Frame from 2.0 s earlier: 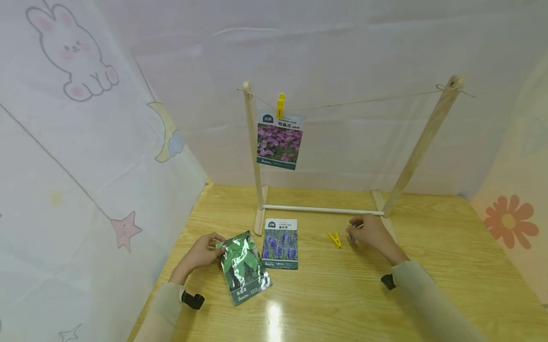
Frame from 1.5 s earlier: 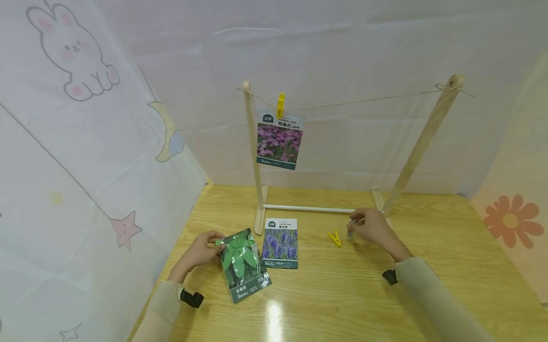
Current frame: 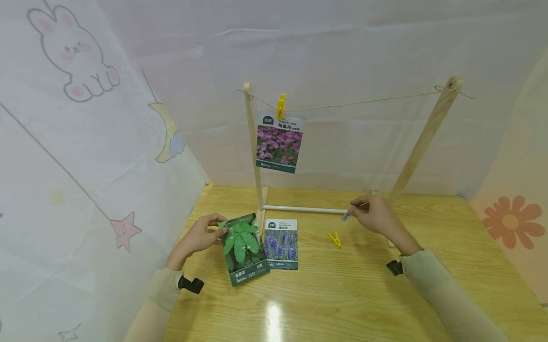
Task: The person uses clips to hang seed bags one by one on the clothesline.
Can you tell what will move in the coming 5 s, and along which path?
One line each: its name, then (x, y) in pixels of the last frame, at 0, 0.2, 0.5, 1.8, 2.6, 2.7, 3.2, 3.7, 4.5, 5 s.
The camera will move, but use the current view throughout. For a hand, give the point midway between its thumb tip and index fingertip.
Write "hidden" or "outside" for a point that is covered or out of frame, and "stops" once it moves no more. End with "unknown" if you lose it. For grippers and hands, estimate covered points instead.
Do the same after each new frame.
green leaf seed bag: (244, 250) (244, 250) (246, 251) (266, 223) (278, 217) (279, 216) (284, 210) (289, 204) (302, 193) (309, 187)
gray clip: (347, 215) (349, 214) (353, 211) (356, 194) (361, 184) (362, 181) (366, 172) (367, 165) (372, 149) (373, 146)
left hand: (233, 227) (233, 228) (235, 228) (255, 205) (266, 197) (268, 196) (272, 189) (276, 182) (290, 171) (297, 163)
right hand: (356, 209) (357, 208) (360, 207) (364, 190) (369, 178) (369, 176) (374, 167) (376, 158) (382, 141) (382, 137)

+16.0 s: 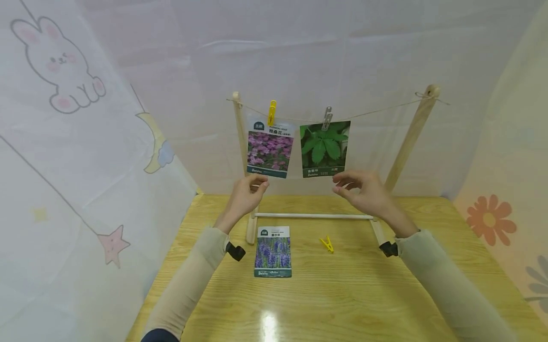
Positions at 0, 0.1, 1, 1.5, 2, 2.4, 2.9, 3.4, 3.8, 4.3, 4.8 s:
left hand: (274, 182) (273, 184) (273, 204) (274, 215) (274, 220) (275, 222) (275, 229) (275, 233) stops
right hand: (339, 186) (338, 188) (335, 205) (333, 214) (336, 221) (336, 227) (336, 234) (333, 242) stops

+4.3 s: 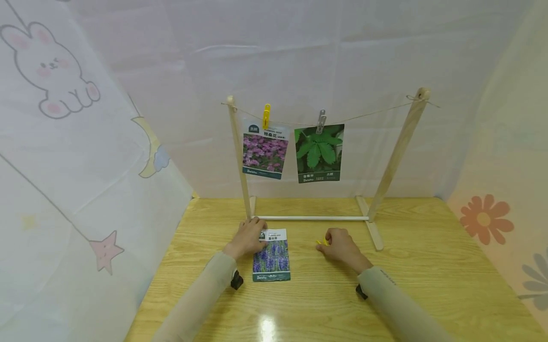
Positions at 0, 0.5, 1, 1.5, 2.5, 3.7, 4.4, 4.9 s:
lavender seed bag: (271, 255) (274, 255) (274, 253) (274, 252) (283, 249) (296, 237) (303, 228) (314, 221)
yellow clip: (323, 243) (327, 241) (328, 236) (333, 230) (341, 227) (360, 208) (367, 199) (375, 189)
left hand: (273, 237) (274, 236) (273, 228) (273, 225) (283, 222) (296, 215) (301, 209) (308, 205)
right hand: (328, 246) (331, 245) (331, 241) (334, 232) (345, 221) (366, 202) (374, 193) (384, 183)

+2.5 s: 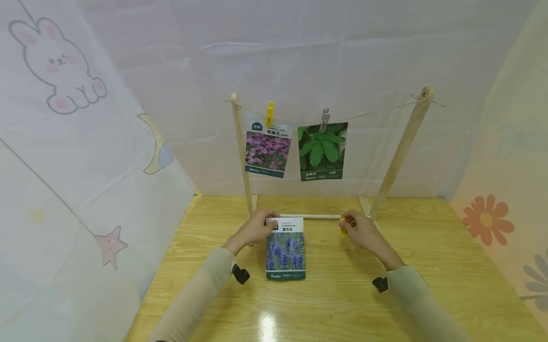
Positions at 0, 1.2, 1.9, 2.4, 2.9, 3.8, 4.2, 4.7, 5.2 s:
lavender seed bag: (285, 248) (298, 236) (306, 227) (317, 220) (326, 216) (337, 205) (339, 199) (349, 191) (356, 183)
yellow clip: (343, 226) (363, 207) (371, 198) (379, 188) (385, 179) (392, 153) (390, 143) (392, 130) (393, 118)
left hand: (285, 221) (298, 214) (303, 208) (310, 203) (317, 199) (326, 185) (333, 178) (342, 170) (349, 159)
right hand: (347, 220) (369, 201) (378, 193) (387, 182) (393, 173) (401, 145) (399, 136) (400, 123) (401, 110)

